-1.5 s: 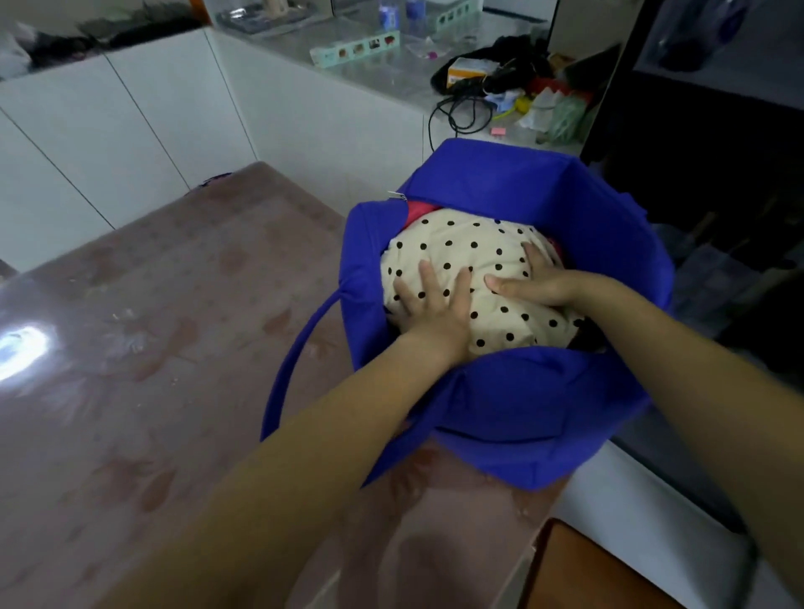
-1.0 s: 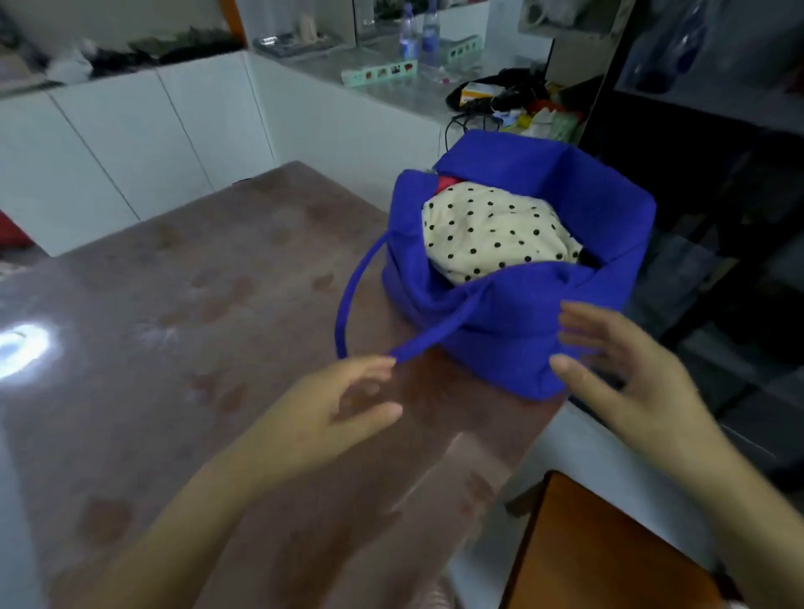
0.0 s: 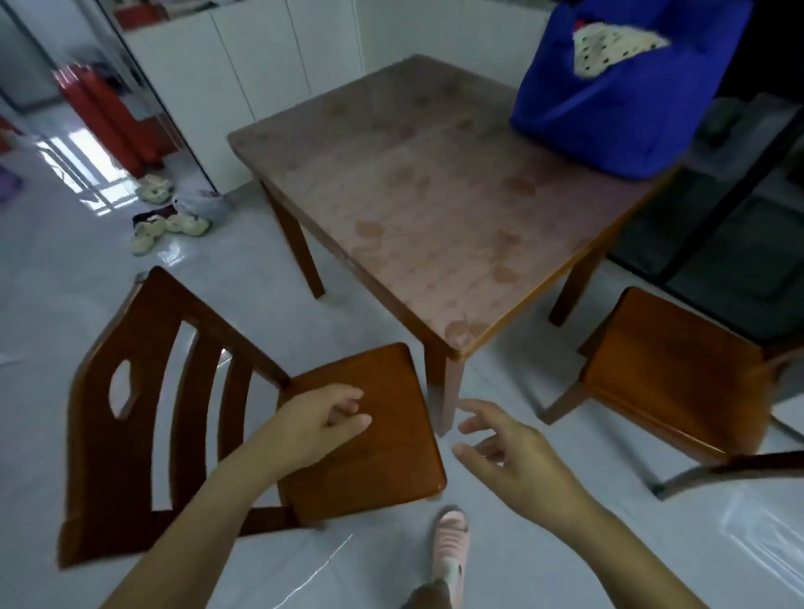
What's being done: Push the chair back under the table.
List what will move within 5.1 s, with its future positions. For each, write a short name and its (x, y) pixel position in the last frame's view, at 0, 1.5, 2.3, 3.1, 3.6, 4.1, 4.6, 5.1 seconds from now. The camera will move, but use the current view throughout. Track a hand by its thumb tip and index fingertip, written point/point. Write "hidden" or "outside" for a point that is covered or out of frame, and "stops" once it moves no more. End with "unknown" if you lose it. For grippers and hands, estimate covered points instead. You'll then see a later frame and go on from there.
wooden chair: (258, 439) (294, 430) (298, 436) (283, 399) (274, 398) (315, 367) (365, 338) (374, 338)
left hand: (368, 413)/(366, 386) (85, 354)/(157, 338) (160, 287)/(168, 290) (123, 245)/(134, 269) (139, 252)/(127, 266) (186, 231)/(176, 243) (249, 186)/(254, 209) (264, 184)/(269, 206)
right hand: (447, 441)/(449, 394) (10, 479)/(70, 459) (128, 555)/(110, 509) (147, 441)/(147, 443) (181, 433)/(163, 421) (267, 373)/(260, 364) (381, 315)/(376, 308) (415, 300)/(412, 296)

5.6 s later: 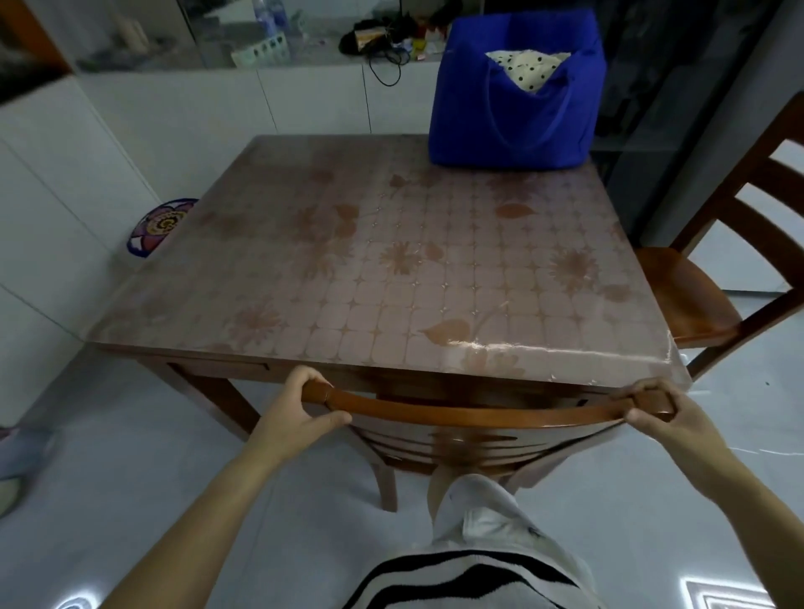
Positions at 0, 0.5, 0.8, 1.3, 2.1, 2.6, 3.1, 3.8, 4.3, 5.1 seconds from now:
wooden chair: (452, 439) (458, 421) (457, 432) (451, 445) (540, 386) stops
wooden chair: (716, 276) (716, 276) (716, 276) (716, 276) (716, 276) (716, 276) (716, 276) (716, 276) (713, 263) (695, 292)
left hand: (354, 416)/(328, 391) (355, 398)/(328, 379) (363, 402)/(354, 384) (367, 404)/(357, 386) outside outside outside outside outside outside
right hand: (613, 412)/(623, 398) (606, 403)/(620, 382) (588, 411)/(593, 391) (585, 428)/(595, 402) outside outside outside outside outside outside

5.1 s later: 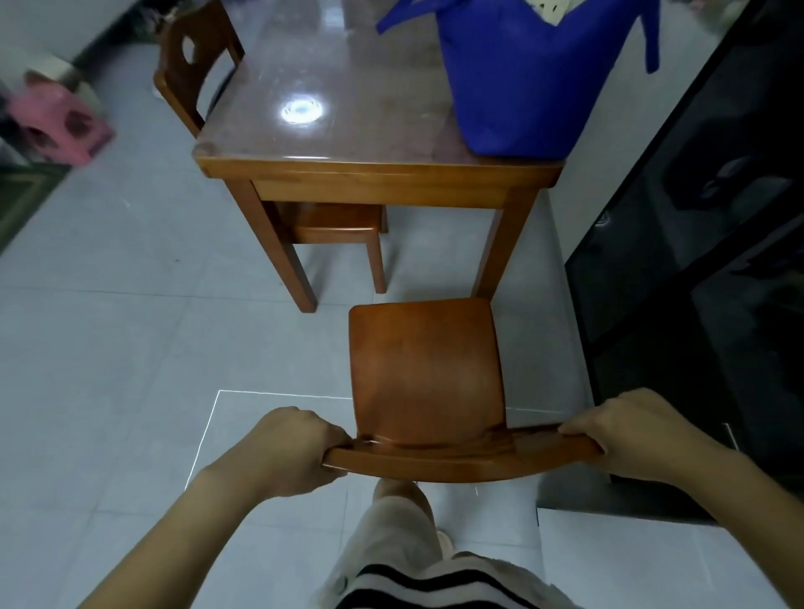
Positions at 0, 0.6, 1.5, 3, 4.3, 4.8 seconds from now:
wooden chair: (430, 408) (410, 383) (403, 330) (402, 267) hidden hidden
left hand: (347, 457)/(352, 445) (286, 396)/(271, 357) (296, 321)/(275, 284) (325, 224)/(303, 196) unknown
right hand: (556, 447)/(545, 428) (518, 402)/(534, 382) (511, 323)/(518, 293) (508, 239)/(515, 214) unknown

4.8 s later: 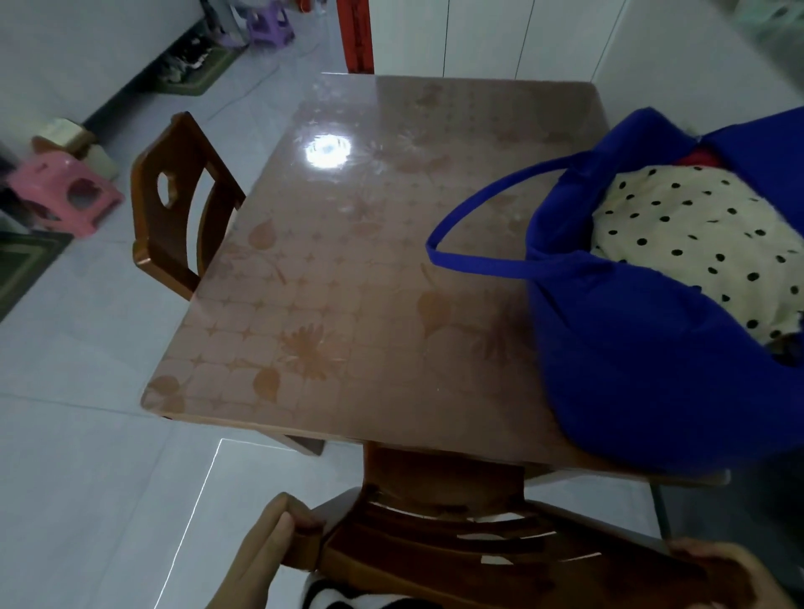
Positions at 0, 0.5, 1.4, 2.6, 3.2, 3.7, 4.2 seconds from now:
wooden chair: (182, 213) (182, 213) (205, 216) (214, 199) (212, 193) (200, 179) (215, 183)
wooden chair: hidden (429, 501) (382, 457) (382, 457) hidden hidden hidden

